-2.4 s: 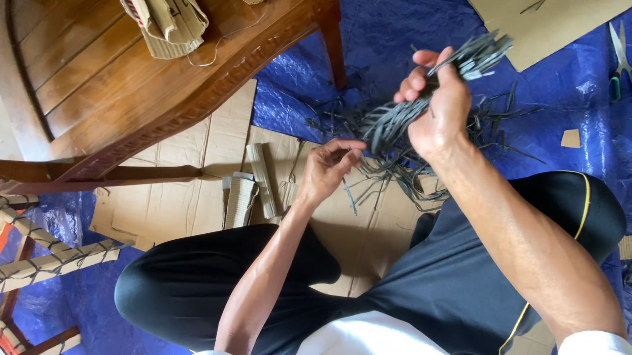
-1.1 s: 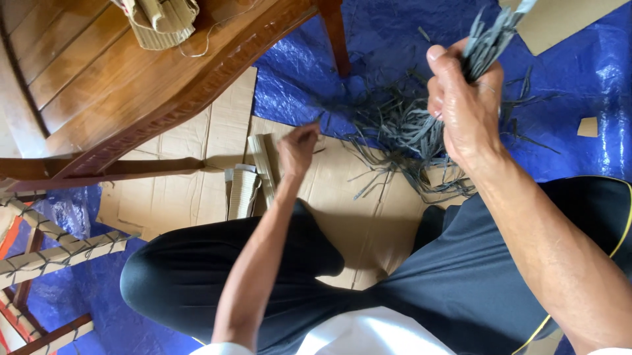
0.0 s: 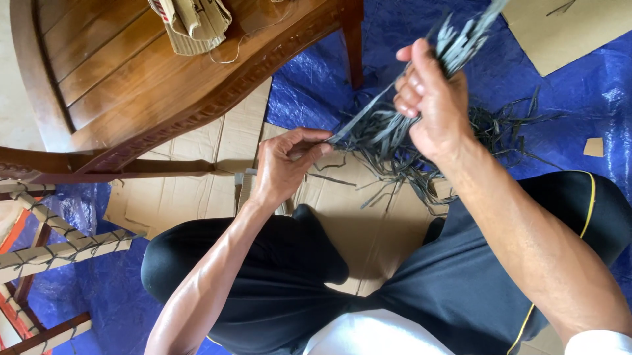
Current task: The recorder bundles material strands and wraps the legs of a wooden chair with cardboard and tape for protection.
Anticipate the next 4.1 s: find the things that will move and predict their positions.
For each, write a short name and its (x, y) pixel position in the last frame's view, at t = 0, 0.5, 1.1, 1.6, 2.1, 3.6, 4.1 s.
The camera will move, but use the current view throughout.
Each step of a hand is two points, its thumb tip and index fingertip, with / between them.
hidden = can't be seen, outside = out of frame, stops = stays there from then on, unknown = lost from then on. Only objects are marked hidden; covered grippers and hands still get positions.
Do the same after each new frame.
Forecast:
bundle of dark grey strands: (434, 77) (433, 75) (406, 95) (555, 97) outside outside outside
tangled pile of dark strands: (425, 143) (425, 143) (425, 143) (440, 142) (450, 135) (490, 107) (421, 95)
small cardboard scrap: (442, 188) (442, 188) (442, 188) (442, 188) (442, 188) (582, 206) outside
left hand: (327, 147)/(329, 133) (304, 122)/(308, 114) (385, 127)/(365, 67) (417, 157)/(422, 132) (407, 179)/(413, 172) (523, 223)/(525, 196) (406, 155)/(414, 147)
right hand: (418, 48)/(401, 64) (408, 60)/(399, 96) (374, 96)/(374, 109) (578, 34)/(551, 76) outside outside outside

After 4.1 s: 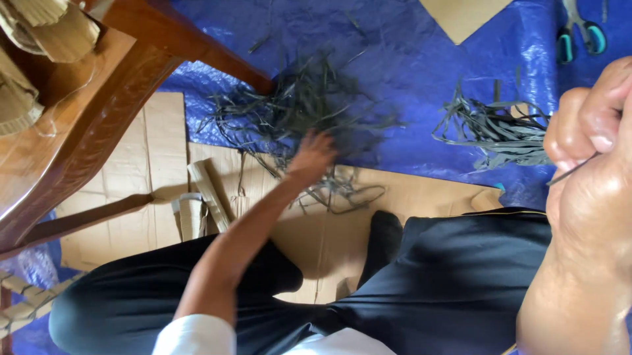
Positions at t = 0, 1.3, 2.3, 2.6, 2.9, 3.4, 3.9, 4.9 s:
bundle of dark grey strands: (523, 136) (276, 151) (244, 153) (240, 164) (250, 149) (288, 131) (253, 156) (270, 156)
tangled pile of dark strands: (301, 113) (101, 266) stops
left hand: (326, 162)/(333, 152) (144, 165)/(173, 170) (221, 204)/(199, 160) (218, 187)/(228, 168) (161, 165)/(173, 170) (133, 157)/(149, 168) (149, 175)/(156, 182) (234, 211)/(232, 207)
right hand: outside/(604, 138) (241, 130)/(269, 165) (209, 151)/(221, 165) (209, 169)/(224, 171) (212, 160)/(234, 161) (252, 96)/(272, 116) (205, 155)/(214, 146) (259, 115)/(250, 132)

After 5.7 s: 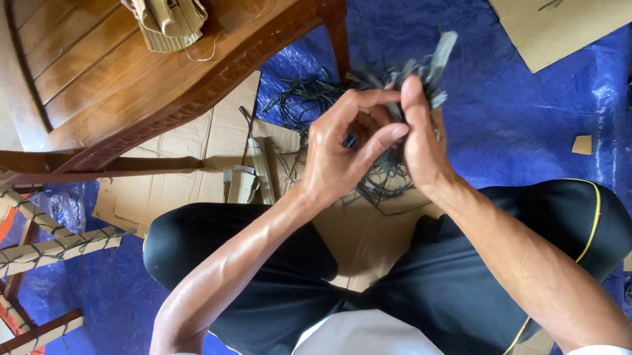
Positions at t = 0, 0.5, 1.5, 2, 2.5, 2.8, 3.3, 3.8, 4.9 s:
bundle of dark grey strands: (413, 99) (379, 119) (531, 66) (433, 89) (418, 96) (441, 88) (391, 101) (399, 108) (514, 80)
left hand: (401, 131)/(391, 92) (352, 99)/(342, 55) (370, 117)/(365, 106) (294, 90)/(282, 49) (346, 128)/(350, 112) (347, 132)/(351, 126) (358, 127)/(363, 126) (338, 149)/(371, 126) (318, 144)/(328, 142)
right hand: (415, 86)/(388, 100) (348, 139)/(358, 130) (498, 41)/(502, 92) (408, 75)/(403, 95) (402, 75)/(374, 79) (439, 48)/(415, 79) (353, 108)/(352, 94) (383, 85)/(380, 102) (518, 31)/(508, 73)

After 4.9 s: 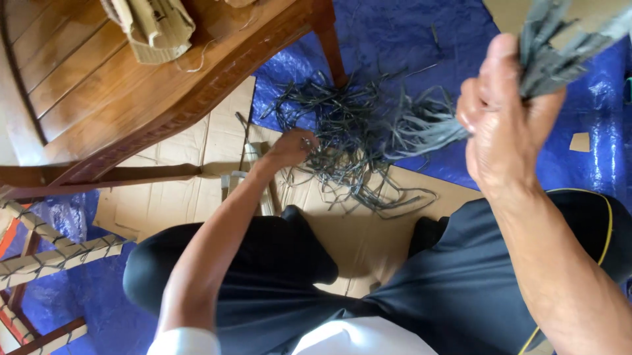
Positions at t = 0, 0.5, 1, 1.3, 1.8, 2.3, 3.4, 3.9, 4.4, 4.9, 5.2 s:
bundle of dark grey strands: (499, 94) (538, 80) (447, 89) (409, 109) (414, 104) (437, 92) (412, 112) (370, 135) (399, 110) (429, 89) (398, 97)
tangled pile of dark strands: (341, 138) (344, 131) (325, 156) stops
left hand: (312, 150)/(322, 148) (361, 128)/(356, 120) (287, 101)/(302, 103) (285, 103)/(301, 109) (318, 137)/(316, 145) (314, 136)/(311, 142) (273, 105)/(282, 112) (301, 135)/(301, 132) (314, 149)/(313, 141) (318, 153)/(325, 145) (285, 118)/(298, 111)
right hand: (501, 44)/(493, 86) (537, 36)/(525, 80) (424, 66)/(422, 93) (385, 81)/(377, 103) (409, 58)/(383, 70) (426, 43)/(413, 57) (402, 77)/(396, 89) (371, 86)/(342, 122) (386, 75)/(380, 89) (440, 40)/(430, 73) (377, 73)/(362, 87)

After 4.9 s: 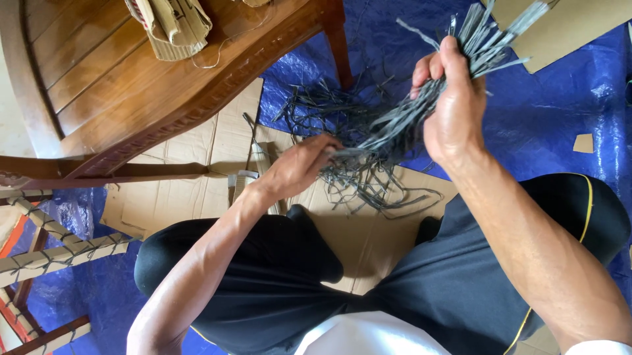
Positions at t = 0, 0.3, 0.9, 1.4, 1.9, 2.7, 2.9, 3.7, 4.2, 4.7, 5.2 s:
bundle of dark grey strands: (439, 89) (410, 95) (362, 118) (356, 126) (392, 109) (368, 117) (391, 108) (442, 93) (343, 120) (324, 119) (336, 114)
left hand: (329, 152)/(335, 144) (297, 117)/(310, 111) (349, 128)/(330, 80) (355, 120)/(350, 114) (287, 79)/(303, 87) (342, 104)/(340, 78) (364, 110)/(318, 52) (347, 146)/(331, 79) (355, 133)/(358, 133) (340, 125)/(344, 121) (349, 137)/(344, 121)
right hand: (451, 42)/(440, 73) (391, 72)/(375, 86) (353, 139)/(350, 137) (350, 141)/(352, 140) (378, 89)/(373, 117) (343, 121)/(347, 124) (367, 102)/(367, 113) (459, 31)/(445, 69) (365, 97)/(355, 121) (353, 122)/(357, 123) (348, 122)/(349, 125)

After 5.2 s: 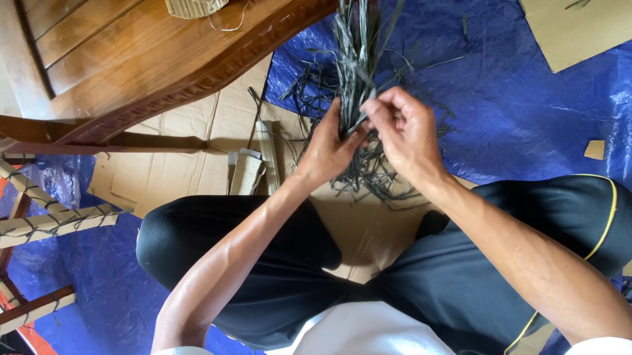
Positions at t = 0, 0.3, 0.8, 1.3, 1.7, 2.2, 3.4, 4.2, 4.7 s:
bundle of dark grey strands: (353, 99) (338, 109) (349, 99) (375, 105) (379, 111) (377, 108) (405, 95) (380, 98) (341, 97)
left hand: (364, 125)/(360, 108) (354, 118)/(353, 107) (357, 109)/(354, 101) (362, 129)/(367, 101) (375, 147)/(381, 78) (376, 132)/(349, 65) (338, 98)/(305, 75) (366, 128)/(361, 105) (331, 112)/(337, 77)
right hand: (367, 109)/(368, 112) (442, 60)/(442, 66) (366, 128)/(363, 128) (363, 127)/(378, 142) (365, 122)/(359, 123) (373, 109)/(362, 120) (405, 72)/(391, 89) (361, 105)/(357, 106) (368, 121)/(360, 120)

